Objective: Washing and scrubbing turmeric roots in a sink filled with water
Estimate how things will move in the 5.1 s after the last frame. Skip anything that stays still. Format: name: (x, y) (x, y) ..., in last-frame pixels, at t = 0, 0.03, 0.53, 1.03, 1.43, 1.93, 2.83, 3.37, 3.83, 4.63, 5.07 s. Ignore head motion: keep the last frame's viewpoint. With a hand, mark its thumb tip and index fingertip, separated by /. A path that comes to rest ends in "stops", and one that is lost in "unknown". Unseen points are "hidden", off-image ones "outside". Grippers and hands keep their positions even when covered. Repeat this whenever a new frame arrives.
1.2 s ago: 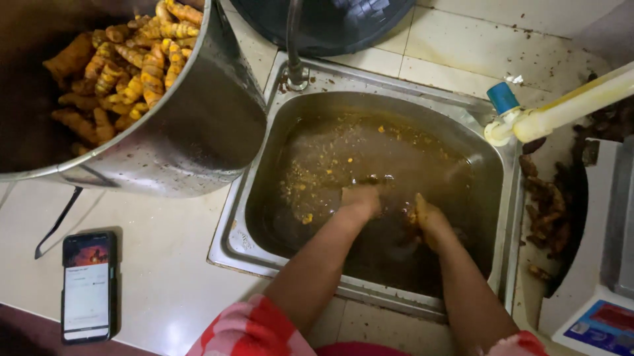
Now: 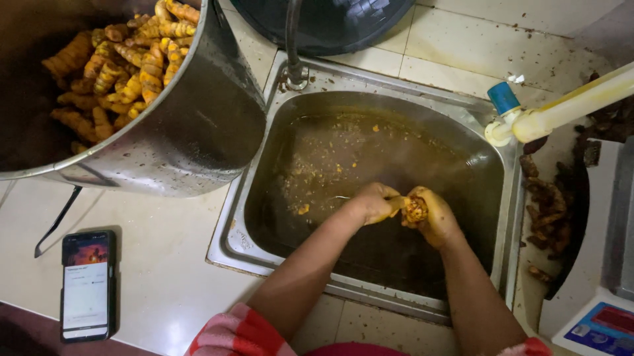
knobby orange turmeric root: (415, 210) (414, 210) (416, 209) (415, 200) (415, 193) (411, 193) (414, 194) (418, 193) (421, 193) (421, 195) (417, 199)
left hand: (406, 199)/(403, 210) (405, 200)/(403, 210) (411, 201)/(411, 203) (412, 188)/(413, 190) (409, 177)/(411, 190) (408, 177)/(409, 189) (401, 174)/(398, 170) (371, 182)/(379, 172) (397, 176)/(398, 178) (404, 183)/(400, 184) (411, 189)/(406, 186)
right hand: (416, 191)/(406, 199) (415, 192)/(406, 200) (424, 194)/(414, 195) (430, 194)/(417, 199) (408, 198)/(420, 181) (405, 197)/(417, 178) (395, 197)/(413, 172) (401, 218)/(405, 195) (401, 202)/(424, 178) (398, 201)/(419, 180) (398, 203)/(418, 183)

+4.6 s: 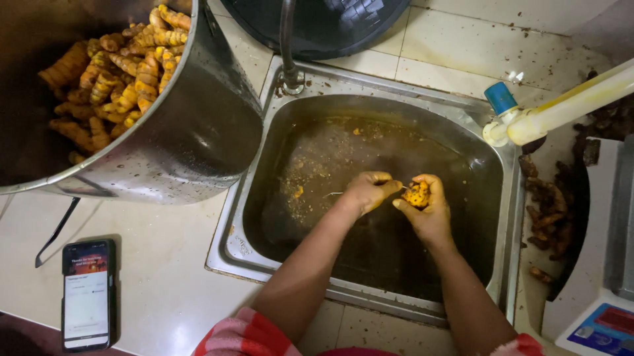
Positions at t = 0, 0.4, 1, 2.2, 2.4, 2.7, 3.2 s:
knobby orange turmeric root: (417, 194) (414, 198) (419, 191) (413, 198) (414, 198) (411, 205) (420, 203)
thin bent metal wire tool: (337, 194) (338, 194) (339, 194) (342, 198) (341, 200) (352, 180) (369, 149)
left hand: (400, 183)/(396, 184) (408, 189)/(403, 185) (403, 181)/(401, 190) (404, 187)/(400, 195) (406, 189)/(400, 195) (413, 201)/(410, 194) (364, 170)/(354, 155)
right hand: (394, 200)/(415, 179) (394, 203)/(413, 182) (402, 198)/(421, 179) (402, 202)/(412, 184) (403, 198)/(410, 184) (396, 218)/(401, 200) (418, 201)/(419, 199)

